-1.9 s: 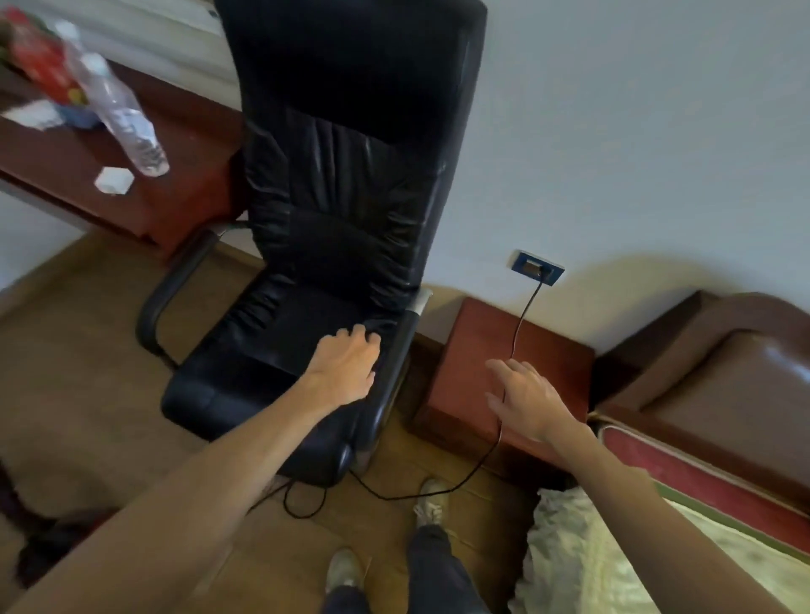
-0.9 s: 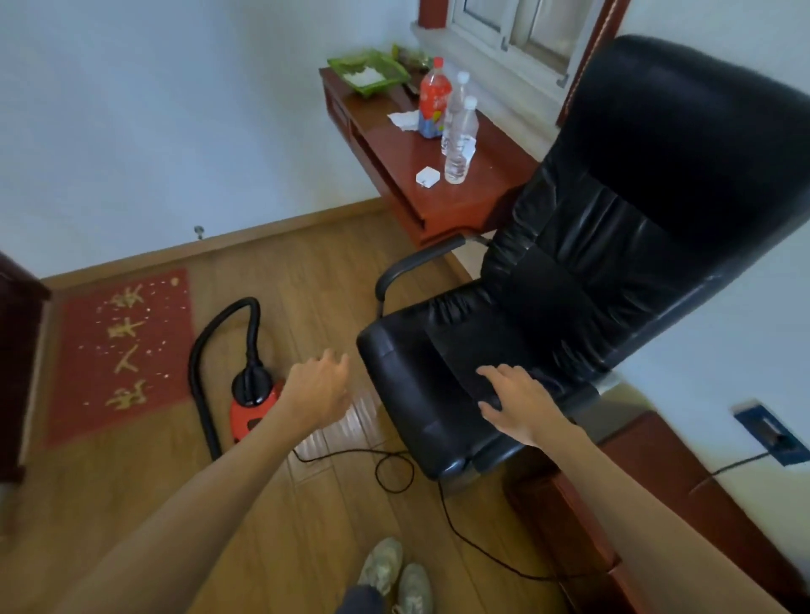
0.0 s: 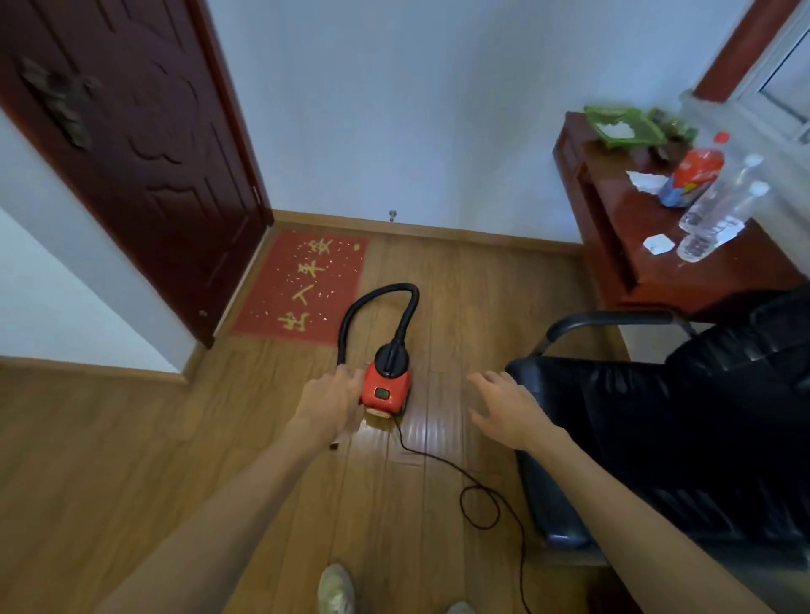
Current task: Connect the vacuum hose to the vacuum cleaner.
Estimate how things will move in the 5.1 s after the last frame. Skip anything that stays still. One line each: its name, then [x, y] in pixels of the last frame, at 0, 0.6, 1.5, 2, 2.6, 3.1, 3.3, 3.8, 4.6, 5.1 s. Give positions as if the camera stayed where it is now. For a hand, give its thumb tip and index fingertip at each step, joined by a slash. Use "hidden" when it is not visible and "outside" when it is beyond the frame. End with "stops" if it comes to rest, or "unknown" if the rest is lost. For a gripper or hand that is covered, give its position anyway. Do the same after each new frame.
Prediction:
left hand: [364, 398]/[357, 377] [251, 374]/[241, 348] [194, 267]/[178, 246] [189, 228]/[187, 207] [222, 214]/[231, 201] [282, 212]/[291, 202] [297, 222]/[309, 211] [321, 241]/[331, 233] [329, 273]/[348, 271] [332, 321]/[347, 320]
right hand: [472, 405]/[466, 374] [346, 370]/[347, 340] [267, 268]/[270, 250] [254, 244]/[265, 228] [261, 232]/[283, 222] [309, 252]/[332, 245] [321, 261]/[345, 256] [321, 290]/[348, 289] [318, 316]/[338, 325] [321, 349]/[336, 358]

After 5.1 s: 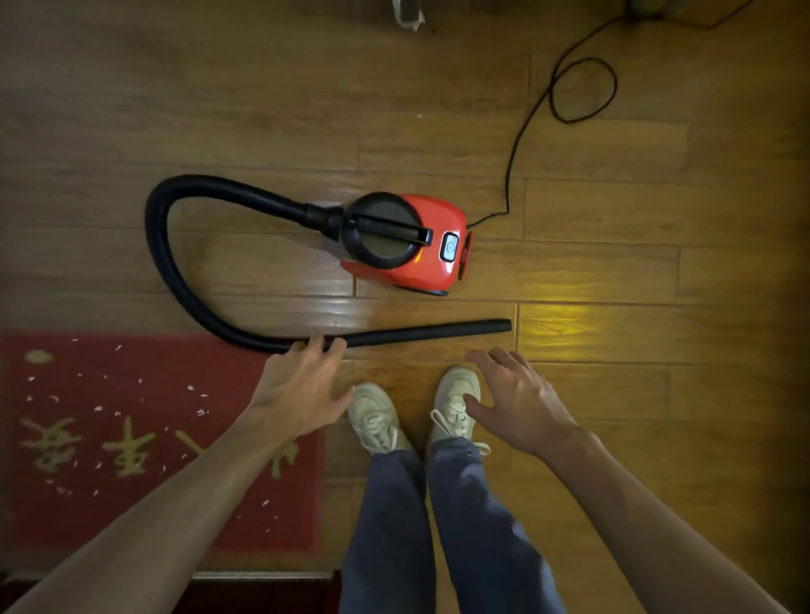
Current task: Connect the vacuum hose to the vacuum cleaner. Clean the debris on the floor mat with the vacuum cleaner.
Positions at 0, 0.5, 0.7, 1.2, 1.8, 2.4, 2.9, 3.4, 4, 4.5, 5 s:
black vacuum hose with rigid wand: [278, 344] [278, 344] [278, 344] [333, 346] [353, 370] [330, 353] [250, 354] [275, 379] [326, 399] [338, 395] [347, 354]
left hand: [358, 383]/[339, 343] [365, 364]/[353, 333] [361, 353]/[351, 328] [355, 345]/[356, 331] [360, 377]/[369, 362] [345, 363]/[337, 363] [271, 368]/[265, 355] [294, 376]/[282, 375] [329, 394]/[311, 407] [330, 390]/[316, 402] [347, 345]/[327, 354]
right hand: [464, 394]/[466, 351] [395, 361]/[403, 352] [400, 334]/[407, 345] [407, 326]/[409, 337] [444, 342]/[444, 354] [347, 297]/[371, 260] [159, 353]/[110, 284] [199, 392]/[146, 361] [280, 413]/[273, 399] [290, 404]/[284, 390] [361, 273]/[363, 278]

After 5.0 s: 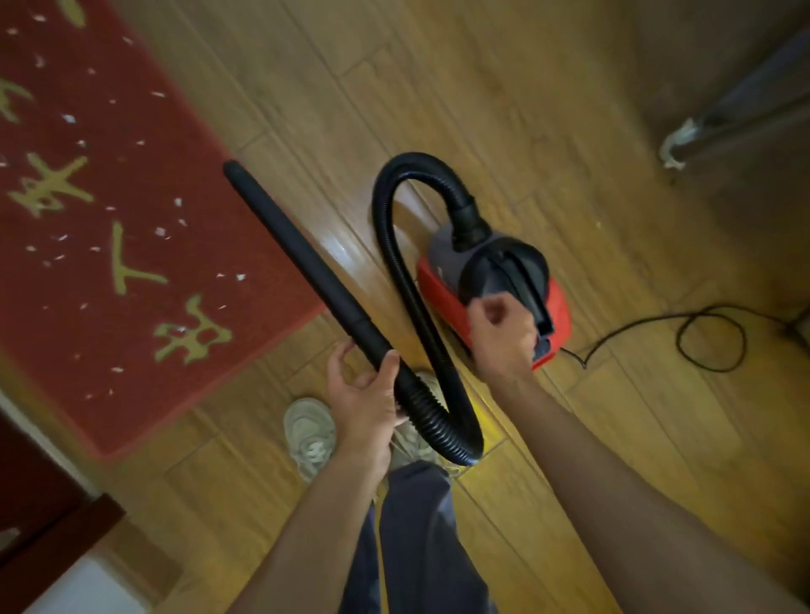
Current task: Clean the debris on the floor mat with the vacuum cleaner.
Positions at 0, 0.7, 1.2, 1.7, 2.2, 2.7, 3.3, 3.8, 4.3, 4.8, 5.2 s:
black vacuum hose with rigid wand: [380, 354] [401, 358] [404, 352] [394, 355] [372, 363] [344, 383] [348, 407] [321, 417] [328, 435] [336, 430] [337, 421]
left hand: [398, 352]/[365, 336] [415, 352]/[381, 335] [419, 348]/[385, 335] [409, 349]/[373, 335] [390, 360]/[353, 343] [360, 385]/[327, 369] [367, 417]/[336, 405] [330, 423]/[307, 408] [341, 445]/[317, 430] [348, 442]/[324, 430] [346, 429]/[320, 418]
right hand: [474, 304]/[470, 309] [493, 326]/[526, 354] [486, 328]/[521, 356] [438, 328]/[457, 327] [315, 303]/[329, 291] [295, 341]/[299, 322] [309, 375]/[315, 346] [280, 380]/[285, 353] [285, 403]/[290, 372] [296, 399]/[305, 376] [291, 388]/[300, 366]

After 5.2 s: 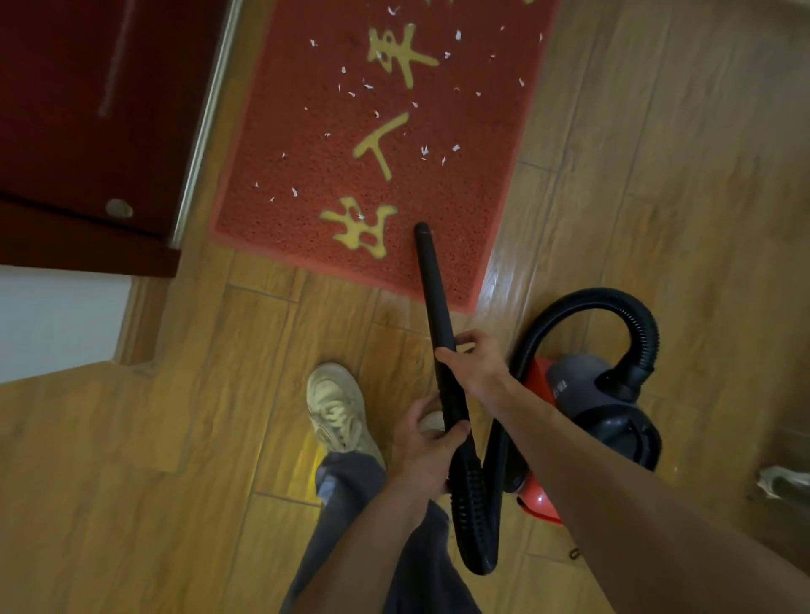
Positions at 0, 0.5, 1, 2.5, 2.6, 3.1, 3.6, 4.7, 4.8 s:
black vacuum hose with rigid wand: [454, 408] [419, 386] [391, 384] [322, 345] [317, 345] [299, 338] [298, 313] [330, 284] [326, 288]
left hand: [472, 424]/[457, 395] [433, 399]/[412, 369] [403, 398]/[383, 369] [332, 352]/[310, 325] [325, 354]/[304, 327] [304, 342]/[286, 318] [302, 317]/[285, 293] [335, 283]/[317, 263] [330, 286]/[313, 266]
right hand: [437, 348]/[451, 340] [401, 330]/[418, 321] [375, 336]/[391, 314] [297, 305]/[299, 264] [295, 306]/[296, 267] [272, 299]/[277, 259] [279, 271]/[283, 234] [307, 245]/[310, 210] [303, 249]/[306, 211]

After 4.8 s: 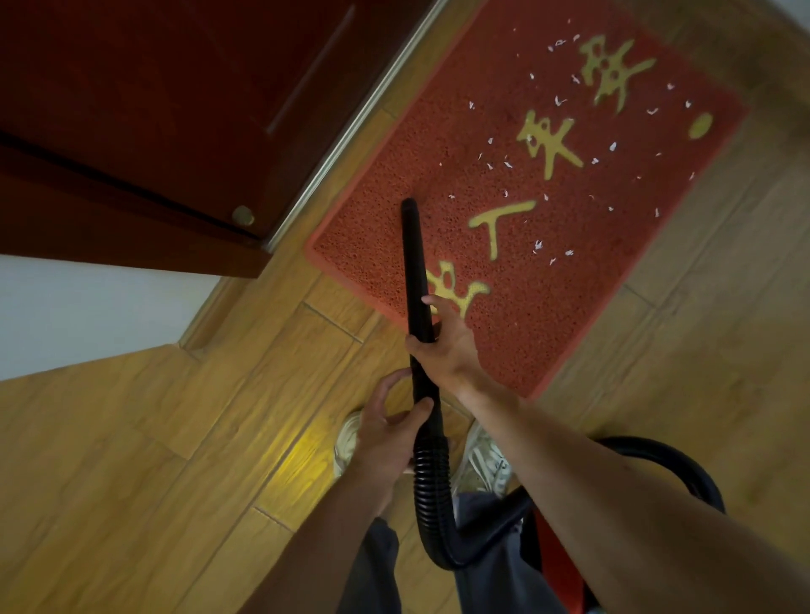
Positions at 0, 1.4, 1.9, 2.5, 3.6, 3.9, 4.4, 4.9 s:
black vacuum hose with rigid wand: [425, 390] [501, 400] [508, 421] [515, 438] [567, 371] [549, 369] [519, 359] [495, 338]
left hand: [437, 400]/[424, 369] [515, 411]/[508, 374] [523, 434]/[521, 397] [533, 451]/[532, 413] [586, 384]/[585, 350] [567, 379]/[564, 343] [533, 369]/[527, 335] [507, 344]/[502, 312]
right hand: [411, 334]/[425, 295] [496, 341]/[512, 315] [508, 361]/[530, 334] [517, 376]/[540, 353] [563, 316]/[581, 294] [546, 314]/[567, 290] [514, 305]/[535, 278] [487, 282]/[512, 255]

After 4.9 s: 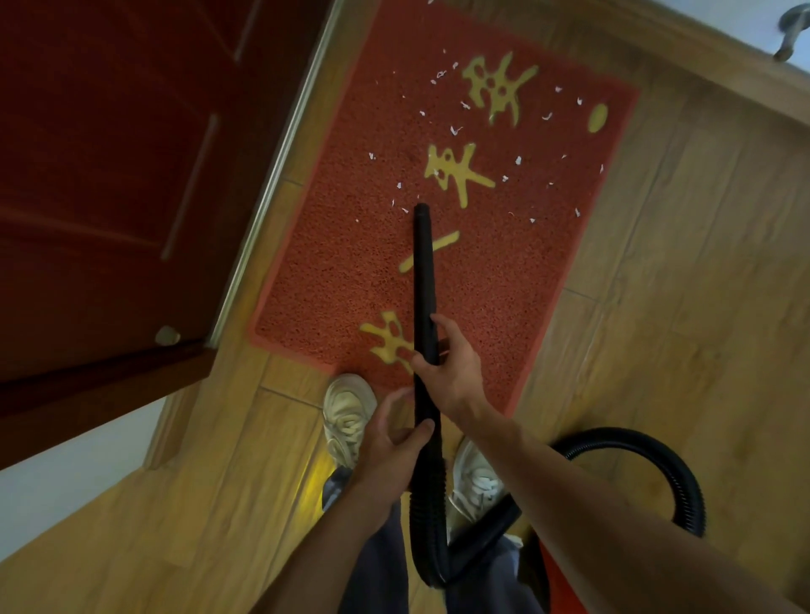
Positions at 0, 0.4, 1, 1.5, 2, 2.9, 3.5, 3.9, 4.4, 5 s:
black vacuum hose with rigid wand: [427, 411] [420, 405] [421, 387] [411, 381] [402, 412] [393, 379] [383, 348] [416, 334] [447, 344] [488, 361]
left hand: [435, 421]/[425, 388] [427, 415]/[418, 383] [430, 393]/[419, 364] [418, 385]/[408, 358] [411, 421]/[398, 391] [402, 386]/[389, 355] [395, 353]/[380, 321] [430, 337]/[415, 307] [464, 347]/[450, 312] [511, 370]/[497, 329]
right hand: [410, 353]/[431, 316] [403, 347]/[423, 311] [406, 332]/[423, 296] [396, 324]/[410, 288] [380, 355]/[391, 317] [368, 320]/[384, 283] [367, 286]/[379, 250] [396, 276]/[410, 245] [432, 282]/[451, 255] [480, 296]/[502, 274]

